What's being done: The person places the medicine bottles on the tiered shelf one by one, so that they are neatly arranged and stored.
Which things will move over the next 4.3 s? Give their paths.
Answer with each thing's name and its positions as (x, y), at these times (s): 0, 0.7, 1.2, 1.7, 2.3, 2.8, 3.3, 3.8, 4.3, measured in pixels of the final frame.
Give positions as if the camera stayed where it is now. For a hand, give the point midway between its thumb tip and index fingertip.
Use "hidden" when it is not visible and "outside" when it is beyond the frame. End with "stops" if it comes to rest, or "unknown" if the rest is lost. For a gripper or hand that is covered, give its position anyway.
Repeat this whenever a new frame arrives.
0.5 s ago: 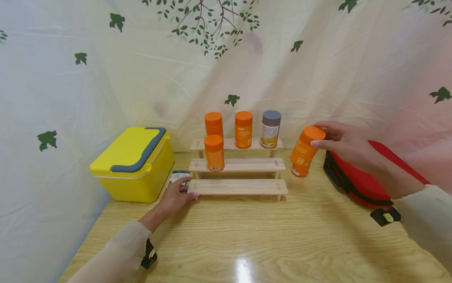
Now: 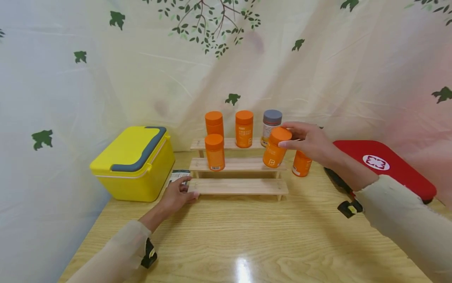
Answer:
orange medicine bottle: (276, 148) (248, 150) stops
right hand: (279, 135) (249, 138) (245, 139) (246, 140) (246, 141) (253, 139) (292, 139) (322, 149) (309, 150)

